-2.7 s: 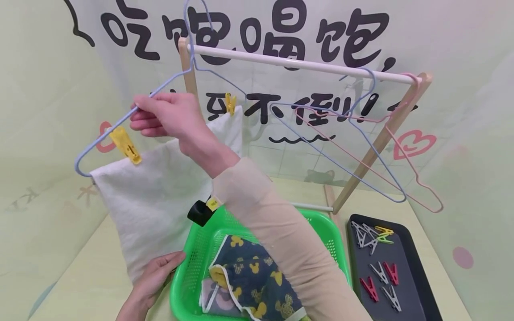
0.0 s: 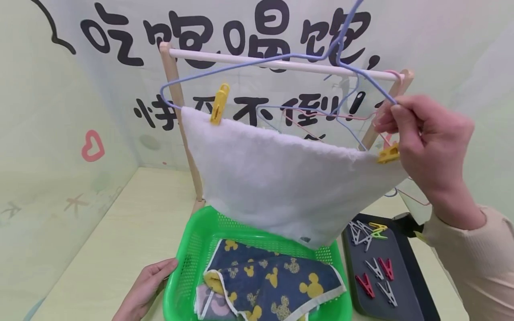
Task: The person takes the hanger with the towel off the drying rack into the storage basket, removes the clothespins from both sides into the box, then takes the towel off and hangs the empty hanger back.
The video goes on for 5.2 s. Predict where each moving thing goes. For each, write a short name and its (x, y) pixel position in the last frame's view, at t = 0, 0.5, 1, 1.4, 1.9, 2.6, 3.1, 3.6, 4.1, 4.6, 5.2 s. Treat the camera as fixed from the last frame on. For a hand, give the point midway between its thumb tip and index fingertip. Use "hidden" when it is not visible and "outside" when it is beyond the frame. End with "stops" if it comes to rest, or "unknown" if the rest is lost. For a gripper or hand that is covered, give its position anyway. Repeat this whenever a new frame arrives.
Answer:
blue wire hanger: (331, 60) (361, 59) (376, 54) (310, 128) (281, 176) (268, 192) (265, 198) (265, 201) (266, 198) (262, 206) (253, 203)
white towel: (277, 183) (280, 195) (276, 197) (266, 214) (265, 242) (266, 261) (264, 262) (265, 263) (265, 265) (263, 268) (260, 266)
yellow clothespin: (390, 154) (409, 163) (421, 164) (367, 190) (343, 218) (328, 236) (324, 242) (324, 244) (326, 243) (325, 249) (315, 235)
yellow clothespin: (219, 104) (219, 112) (227, 111) (216, 164) (206, 218) (214, 225) (216, 227) (214, 228) (210, 235) (206, 244) (201, 242)
left hand: (177, 261) (176, 260) (177, 260) (176, 260) (177, 260) (177, 258) (165, 236) (170, 225) (173, 233) (169, 243) (164, 243)
right hand: (378, 109) (404, 120) (412, 119) (350, 163) (320, 197) (302, 214) (299, 221) (301, 223) (299, 220) (293, 224) (307, 228)

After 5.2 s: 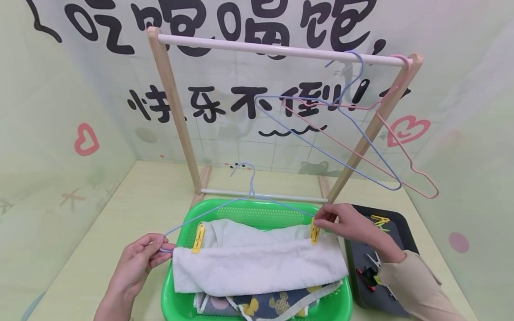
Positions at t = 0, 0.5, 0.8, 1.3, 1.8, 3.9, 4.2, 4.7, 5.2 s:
yellow clothespin: (316, 231) (316, 232) (318, 230) (335, 210) (375, 232) (398, 265) stops
right hand: (308, 224) (306, 225) (308, 221) (331, 201) (364, 223) (387, 249) (357, 228) (304, 213) (272, 212)

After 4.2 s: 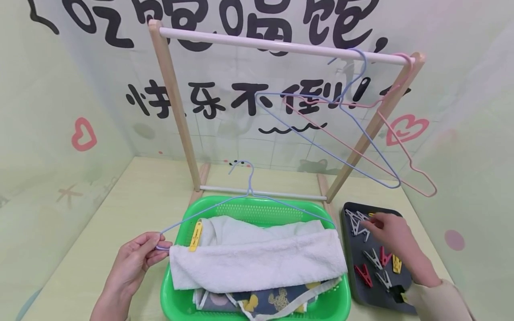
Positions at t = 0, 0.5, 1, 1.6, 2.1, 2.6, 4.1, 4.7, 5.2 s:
white towel: (258, 256) (258, 256) hidden hidden (244, 263) hidden hidden (255, 258) (256, 258)
yellow clothespin: (196, 235) (195, 235) hidden hidden (196, 236) (196, 237) (250, 213) (284, 210) (309, 209)
right hand: (356, 226) (304, 210) (272, 210) (231, 220) (198, 230) (195, 233) (242, 211) (278, 206) (303, 205)

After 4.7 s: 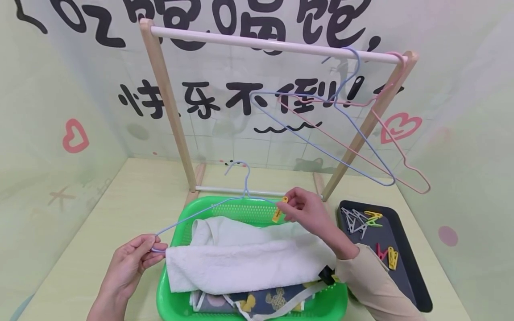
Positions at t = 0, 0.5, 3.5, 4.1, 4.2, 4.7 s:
yellow clothespin: (280, 210) (305, 208) (355, 250) stops
right hand: (274, 205) (299, 204) (344, 244) (332, 231) (324, 234) (299, 236)

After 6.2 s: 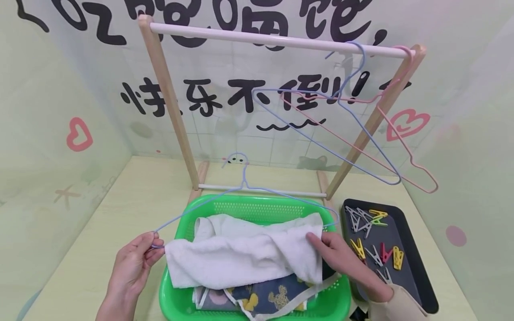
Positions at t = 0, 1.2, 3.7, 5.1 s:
white towel: (250, 251) (258, 249) (267, 251) (263, 254)
right hand: (303, 247) (328, 238) (315, 242) (309, 233)

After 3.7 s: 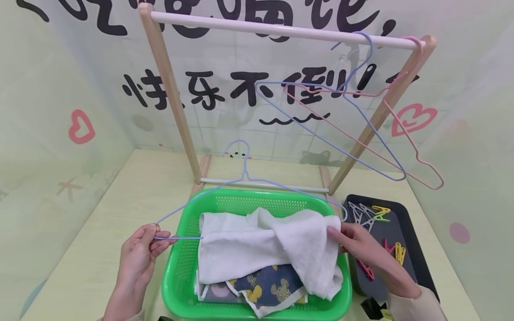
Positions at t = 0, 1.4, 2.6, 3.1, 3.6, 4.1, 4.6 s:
blue wire hanger: (245, 179) (245, 174) (227, 156) (241, 171) (247, 179) (252, 187) (255, 187)
white towel: (269, 246) (265, 249) (262, 254) stops
right hand: (317, 238) (311, 228) (301, 275) (305, 249) (338, 208) (328, 216) (324, 219)

